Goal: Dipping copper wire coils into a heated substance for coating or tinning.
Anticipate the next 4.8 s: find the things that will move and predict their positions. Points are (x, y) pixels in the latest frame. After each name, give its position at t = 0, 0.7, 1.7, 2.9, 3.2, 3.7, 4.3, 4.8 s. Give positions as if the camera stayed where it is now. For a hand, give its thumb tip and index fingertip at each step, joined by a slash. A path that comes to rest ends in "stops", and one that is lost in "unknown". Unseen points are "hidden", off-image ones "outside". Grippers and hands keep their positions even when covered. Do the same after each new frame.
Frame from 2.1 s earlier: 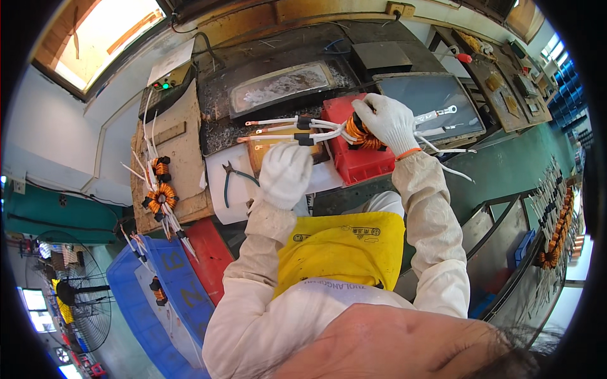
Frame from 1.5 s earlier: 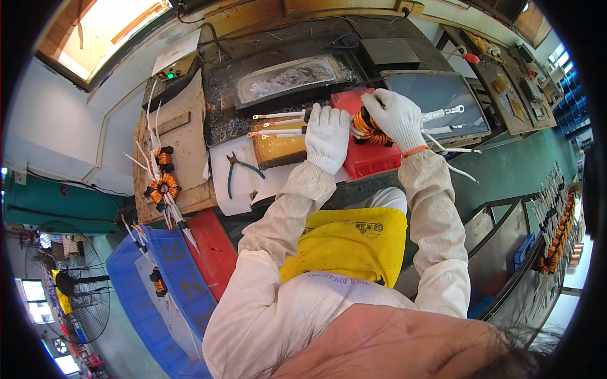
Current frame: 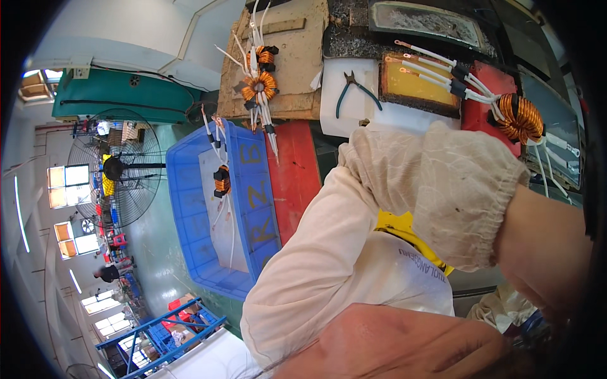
left hand: (580, 190)/(576, 239) (568, 170)/(567, 211) unknown
right hand: (578, 165)/(567, 161) (558, 167)/(542, 152) (564, 245)/(554, 229) (534, 211)/(532, 207) (520, 203)/(508, 200) (509, 200)/(496, 198) (500, 218)/(506, 214) (451, 198)/(454, 199)

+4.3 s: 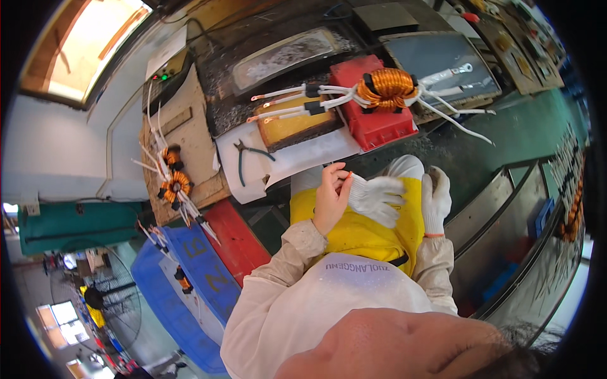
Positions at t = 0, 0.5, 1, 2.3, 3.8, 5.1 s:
left hand: (350, 180)/(341, 165) (380, 202)/(376, 169) (385, 206)/(385, 176) (384, 183)/(390, 170) (329, 99)/(328, 94) (339, 101)/(335, 97)
right hand: (429, 177)/(435, 168) (372, 194)/(377, 192) (380, 194)/(379, 188) (340, 256)/(349, 252) (393, 95)/(381, 64) (393, 95)/(379, 64)

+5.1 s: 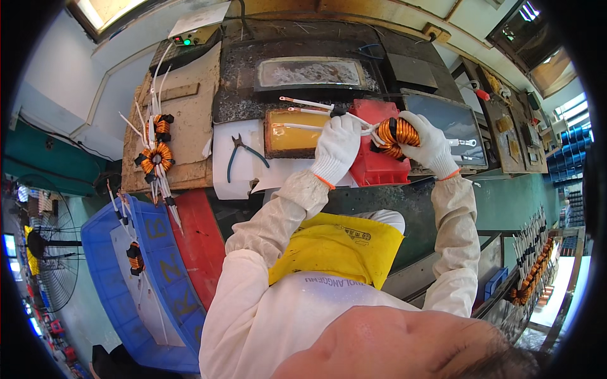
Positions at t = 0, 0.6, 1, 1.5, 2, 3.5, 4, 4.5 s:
left hand: (353, 134)/(351, 128) (360, 128)/(357, 109) (359, 135)/(358, 130) (357, 134)/(357, 128) (357, 134)/(356, 127) (352, 137)/(353, 129) (356, 134)/(355, 126) (356, 121)/(358, 112)

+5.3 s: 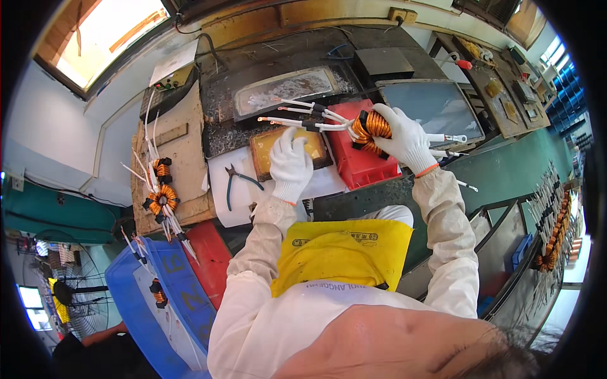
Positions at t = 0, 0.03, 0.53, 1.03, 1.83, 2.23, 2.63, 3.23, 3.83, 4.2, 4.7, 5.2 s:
copper toroidal coil with white leads: (372, 131) (371, 131) (369, 129) (367, 129) (369, 127) (364, 117) (364, 115) (360, 114) stops
left hand: (308, 154)/(308, 139) (305, 154)/(306, 140) (293, 146)/(291, 117) (317, 128)/(321, 112) (343, 120)/(345, 113) (342, 107)/(342, 103) (343, 104)/(343, 100) (341, 101)/(342, 96) stops
right hand: (380, 140)/(379, 109) (380, 140)/(379, 109) (378, 138)/(377, 108) (378, 138)/(377, 108) (375, 136)/(377, 106) (369, 122)/(374, 94) (368, 121)/(373, 93) (365, 120)/(371, 92) (363, 117)/(368, 89) stops

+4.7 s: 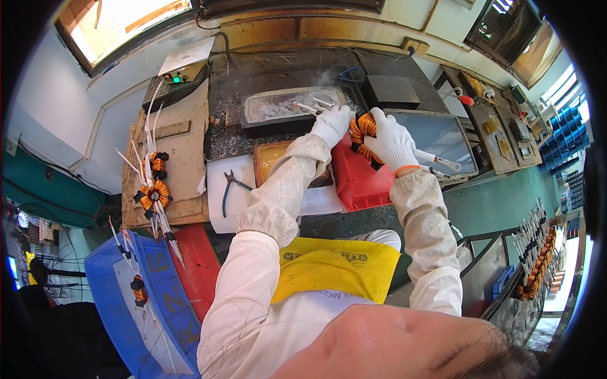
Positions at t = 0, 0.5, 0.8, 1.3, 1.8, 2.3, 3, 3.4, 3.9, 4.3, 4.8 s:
copper toroidal coil with white leads: (364, 135) (365, 134) (363, 134) (364, 134) (364, 133) (363, 134) (373, 146) (372, 147) (379, 144) (384, 151) (379, 147)
left hand: (352, 120)/(348, 117) (352, 120)/(348, 116) (349, 121)/(347, 118) (351, 120)/(348, 118) (352, 119)/(348, 117) (349, 119)/(346, 119) (358, 132)/(358, 127) (355, 129)/(353, 117) (363, 128)/(368, 109) (371, 130)/(386, 113) (372, 124)/(389, 105)

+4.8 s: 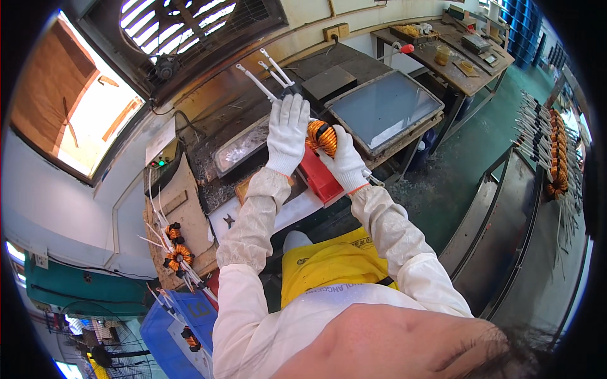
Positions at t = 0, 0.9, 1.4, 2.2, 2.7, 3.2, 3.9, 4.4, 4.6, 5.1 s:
left hand: (303, 125)/(306, 102) (298, 115)/(300, 95) (298, 113)/(298, 91) (289, 121)/(289, 99) (300, 115)/(297, 97) (280, 110)/(284, 94) (292, 117)/(293, 112) (296, 118)/(298, 117) (300, 119)/(299, 116) (318, 143)/(301, 136)

